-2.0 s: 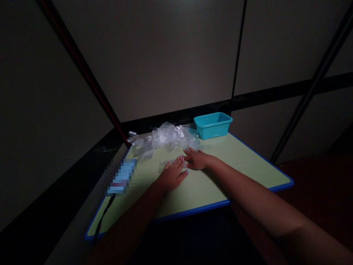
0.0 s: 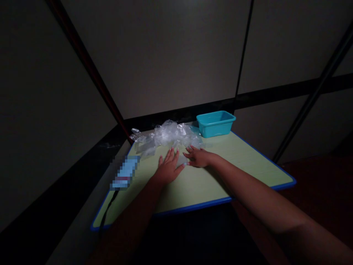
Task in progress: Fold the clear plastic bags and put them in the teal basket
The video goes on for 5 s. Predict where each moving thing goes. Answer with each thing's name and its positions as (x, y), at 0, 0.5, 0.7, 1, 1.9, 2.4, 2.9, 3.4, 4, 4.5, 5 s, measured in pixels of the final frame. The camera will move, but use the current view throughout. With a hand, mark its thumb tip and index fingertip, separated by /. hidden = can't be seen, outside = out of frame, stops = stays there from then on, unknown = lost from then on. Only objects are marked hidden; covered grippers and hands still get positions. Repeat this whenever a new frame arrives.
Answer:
left hand: (183, 164)/(179, 150) (178, 162)/(173, 154) (172, 160)/(163, 154) (184, 162)/(182, 153) (172, 159)/(160, 155) (184, 163)/(182, 154) (175, 159)/(170, 154) (181, 161)/(176, 152) (183, 163)/(173, 156) (172, 162)/(158, 156) (189, 169)/(188, 158)

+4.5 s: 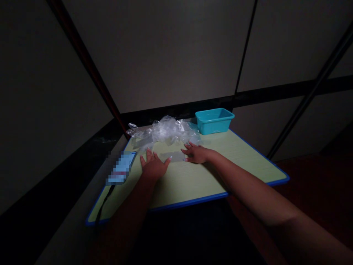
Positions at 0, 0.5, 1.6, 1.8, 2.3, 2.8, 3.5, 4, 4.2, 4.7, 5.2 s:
left hand: (170, 158)/(155, 152) (187, 165)/(186, 154) (183, 161)/(186, 159) (180, 158)/(183, 154) (182, 160)/(185, 158) (181, 161)/(185, 160) (183, 162)/(186, 161) unknown

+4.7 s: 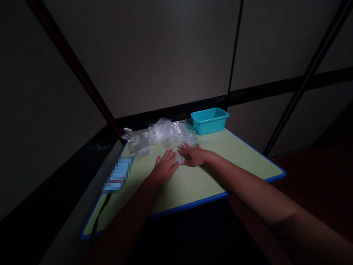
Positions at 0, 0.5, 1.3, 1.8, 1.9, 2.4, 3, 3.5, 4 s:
left hand: (178, 162)/(176, 153) (184, 163)/(181, 155) (168, 159)/(160, 153) (176, 163)/(179, 158) (176, 164)/(179, 160) (177, 164)/(180, 161) (174, 161)/(177, 157) (167, 153)/(169, 156) (172, 157)/(176, 155)
right hand: (181, 164)/(177, 150) (182, 164)/(176, 151) (178, 165)/(176, 151) (185, 150)/(183, 149) (185, 150)/(183, 150) (186, 152)/(183, 152) (180, 156)/(182, 153) (182, 155)/(183, 153) (185, 150)/(185, 151)

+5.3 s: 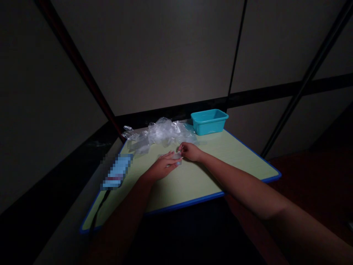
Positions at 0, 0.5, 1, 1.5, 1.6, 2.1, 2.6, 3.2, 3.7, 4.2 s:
left hand: (177, 164)/(181, 159) (165, 150)/(170, 150) (174, 159)/(173, 152) (172, 158)/(174, 152) (170, 155)/(172, 155) (171, 156)/(175, 155) (174, 161)/(178, 160) (172, 159)/(176, 158) (169, 157)/(172, 156) (171, 158)/(174, 156)
right hand: (182, 154)/(179, 152) (178, 154)/(178, 156) (177, 158)/(176, 160) (178, 152)/(172, 149) (179, 150)/(173, 145) (178, 148)/(176, 144) (178, 146)/(182, 149) (180, 142)/(183, 147) (182, 140)/(184, 143) (182, 140)/(183, 143)

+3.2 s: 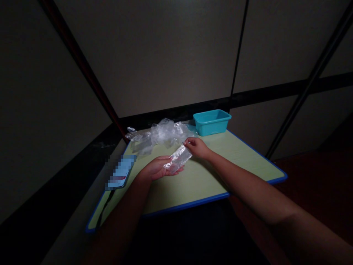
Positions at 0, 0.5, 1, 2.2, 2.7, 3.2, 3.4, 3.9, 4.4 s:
left hand: (175, 159)/(179, 159) (171, 158)/(175, 157) (174, 159)/(176, 157) (171, 159)/(170, 155) (166, 155)/(163, 152) (181, 166)/(180, 155) (180, 166)/(180, 156) (182, 165)/(175, 153) (185, 169)/(184, 158)
right hand: (183, 143)/(185, 147) (184, 141)/(187, 144) (184, 141)/(185, 144) (186, 151)/(182, 147) (183, 151)/(182, 149) (184, 157)/(178, 149) (185, 157)/(178, 150) (187, 149)/(186, 149) (185, 152)/(186, 151)

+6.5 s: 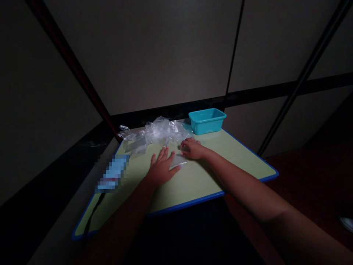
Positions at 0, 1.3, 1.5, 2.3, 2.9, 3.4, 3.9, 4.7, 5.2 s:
left hand: (180, 167)/(175, 153) (173, 162)/(169, 152) (171, 161)/(169, 152) (170, 162)/(169, 153) (171, 162)/(169, 152) (171, 162)/(170, 152) (171, 162)/(169, 152) (158, 151)/(153, 145) (177, 164)/(169, 151)
right hand: (181, 154)/(181, 149) (176, 162)/(173, 147) (176, 164)/(171, 149) (177, 166)/(172, 148) (175, 161)/(172, 146) (179, 154)/(178, 141) (181, 151)/(184, 137) (182, 151)/(183, 149) (182, 157)/(183, 153)

